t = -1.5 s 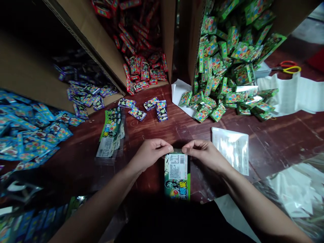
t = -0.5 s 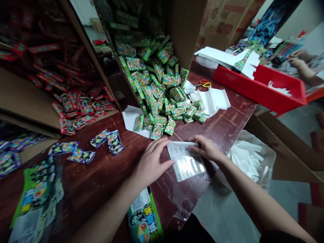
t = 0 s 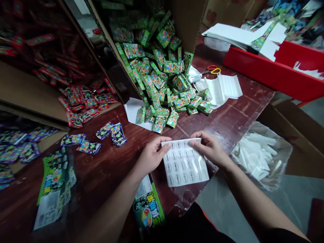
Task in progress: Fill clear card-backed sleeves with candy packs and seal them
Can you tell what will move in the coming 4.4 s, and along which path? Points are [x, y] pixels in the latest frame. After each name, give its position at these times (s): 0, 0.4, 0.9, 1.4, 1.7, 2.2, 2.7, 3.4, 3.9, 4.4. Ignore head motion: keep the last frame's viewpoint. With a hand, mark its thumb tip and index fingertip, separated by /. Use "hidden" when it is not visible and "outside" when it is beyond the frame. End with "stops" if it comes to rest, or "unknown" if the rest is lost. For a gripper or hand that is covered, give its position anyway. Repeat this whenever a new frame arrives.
green card-backed clear sleeve: [147, 204] [147, 204] [147, 204] [147, 204] [147, 204] [144, 209] [142, 211] [129, 193] [139, 216] [140, 227]
sheet of oval stickers: [185, 162] [180, 157] [179, 158] [181, 158] [180, 161] stops
left hand: [171, 145]/[171, 144] [167, 141]/[167, 147] [167, 142]/[168, 145] [169, 140]/[170, 148] [135, 164]/[134, 155] [127, 189]/[127, 180] [126, 191]/[127, 179] [97, 221]/[88, 203] [131, 211]/[123, 186] [121, 204]/[125, 198]
right hand: [191, 143]/[191, 142] [190, 139]/[192, 145] [194, 143]/[191, 136] [193, 142]/[192, 143] [187, 146]/[184, 137] [124, 190]/[110, 169] [133, 185]/[109, 179] [146, 178]/[162, 148] [137, 189]/[139, 158] [147, 194]/[148, 164]

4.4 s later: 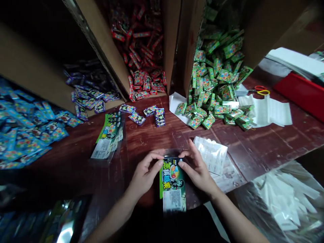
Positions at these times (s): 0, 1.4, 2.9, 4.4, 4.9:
green card-backed clear sleeve: [173, 184] [175, 197] outside hidden hidden
green card-backed clear sleeve: [107, 136] [107, 136] [132, 167] [138, 162] [138, 162]
left hand: [163, 161]/[164, 160] [173, 170]/[174, 166] [128, 161]/[133, 152] [59, 122]/[58, 116] [70, 136]/[60, 132]
right hand: [182, 164]/[190, 142] [179, 170]/[179, 161] [135, 171]/[128, 159] [88, 125]/[90, 114] [92, 123]/[95, 116]

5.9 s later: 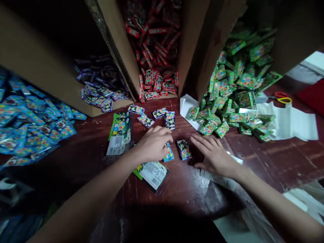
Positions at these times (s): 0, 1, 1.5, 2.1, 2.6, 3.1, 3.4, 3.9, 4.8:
green card-backed clear sleeve: [150, 171] [150, 171] [150, 171] [150, 171] [147, 167] [145, 192] [142, 182] [150, 174] [156, 173]
blue candy pack: [168, 153] [169, 152] [169, 152] [169, 152] [169, 152] [169, 152] [170, 158] [173, 170] hidden
purple candy pack: [184, 150] [181, 151] [181, 151] [181, 151] [181, 151] [181, 152] [181, 158] [182, 169] [180, 173]
red candy pack: hidden hidden [173, 83] [200, 160] [199, 159] [197, 163] [196, 166] [194, 172] [188, 173]
green candy pack: [192, 113] [192, 111] [201, 136] [197, 134] [214, 158] [206, 152] [206, 152] hidden hidden
left hand: [168, 150]/[173, 145] [165, 90]/[167, 85] [167, 86]/[171, 83] [193, 155]/[198, 157] [140, 177]/[162, 164] [148, 209]/[152, 177] [146, 196]/[144, 169] [154, 188]/[158, 161] [161, 186]/[166, 160]
right hand: [194, 163]/[189, 140] [192, 112]/[189, 112] [215, 151]/[220, 132] [204, 140]/[200, 127] [211, 180]/[220, 144] [179, 178]/[179, 141] [171, 168]/[166, 152] [189, 195]/[178, 154] [184, 186]/[177, 164]

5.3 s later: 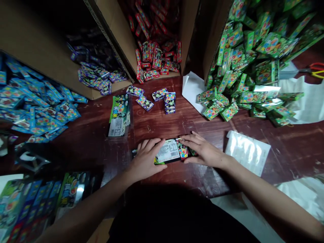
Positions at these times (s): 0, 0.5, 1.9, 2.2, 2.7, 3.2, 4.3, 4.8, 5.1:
green card-backed clear sleeve: [159, 153] [160, 152] [181, 163] [183, 164] [185, 166] [202, 167] [206, 174] [203, 171] [189, 170]
left hand: [163, 166]/[167, 141] [162, 165]/[167, 142] [176, 147]/[175, 137] [175, 140]/[177, 135] [184, 139]/[183, 142] [206, 145]/[205, 146] [209, 159]/[211, 150] [205, 157]/[205, 146] [188, 154]/[185, 139]
right hand: [186, 164]/[179, 143] [200, 165]/[189, 140] [194, 149]/[195, 136] [195, 146]/[194, 139] [196, 141]/[194, 142] [247, 133]/[240, 124] [225, 151]/[215, 136] [211, 153]/[218, 130] [194, 148]/[205, 124]

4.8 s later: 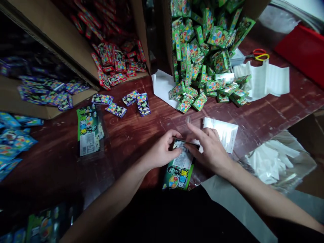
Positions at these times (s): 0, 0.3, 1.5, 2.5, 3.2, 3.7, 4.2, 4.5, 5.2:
green card-backed clear sleeve: [180, 165] [168, 169] [148, 180] [139, 196] [118, 224] outside outside stops
green card-backed clear sleeve: [89, 131] [89, 131] [89, 131] [89, 131] [89, 131] [87, 135] [123, 158] [133, 169] [139, 162]
left hand: [183, 151]/[182, 140] [167, 152]/[162, 139] [140, 155]/[142, 152] [141, 166]/[140, 163] [116, 195]/[114, 179] outside [112, 160]/[116, 153] [129, 170]/[136, 162] [125, 160]/[133, 154]
right hand: [188, 146]/[188, 123] [172, 145]/[176, 120] [162, 157]/[168, 132] [155, 161]/[152, 149] [130, 178]/[127, 173] [70, 188]/[60, 163] [124, 192]/[106, 170] [130, 155]/[128, 145] [136, 156]/[141, 155]

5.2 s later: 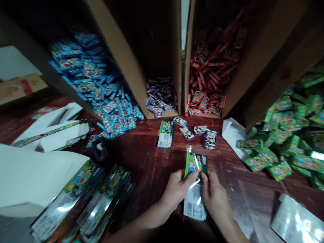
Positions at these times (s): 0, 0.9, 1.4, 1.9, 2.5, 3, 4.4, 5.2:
green card-backed clear sleeve: [195, 184] [174, 165] [174, 165] [174, 165] [174, 165] [174, 165] [177, 165] [171, 172]
purple candy pack: [179, 122] [179, 122] [191, 118] [231, 188] [221, 187] stops
green candy pack: [249, 144] [249, 144] [249, 144] [249, 144] [249, 144] [245, 136] [256, 208] [263, 214]
left hand: [200, 176]/[198, 174] [150, 149]/[142, 137] [113, 117]/[106, 108] [215, 181]/[217, 173] [212, 198]/[221, 167] [220, 110]/[222, 107] [178, 170]/[206, 174] [171, 168]/[189, 173]
right hand: [203, 178]/[202, 179] [183, 131]/[184, 122] [191, 120]/[188, 111] [237, 203]/[235, 173] [230, 199]/[230, 164] [245, 139]/[239, 127] [252, 240]/[254, 187] [273, 233]/[271, 202]

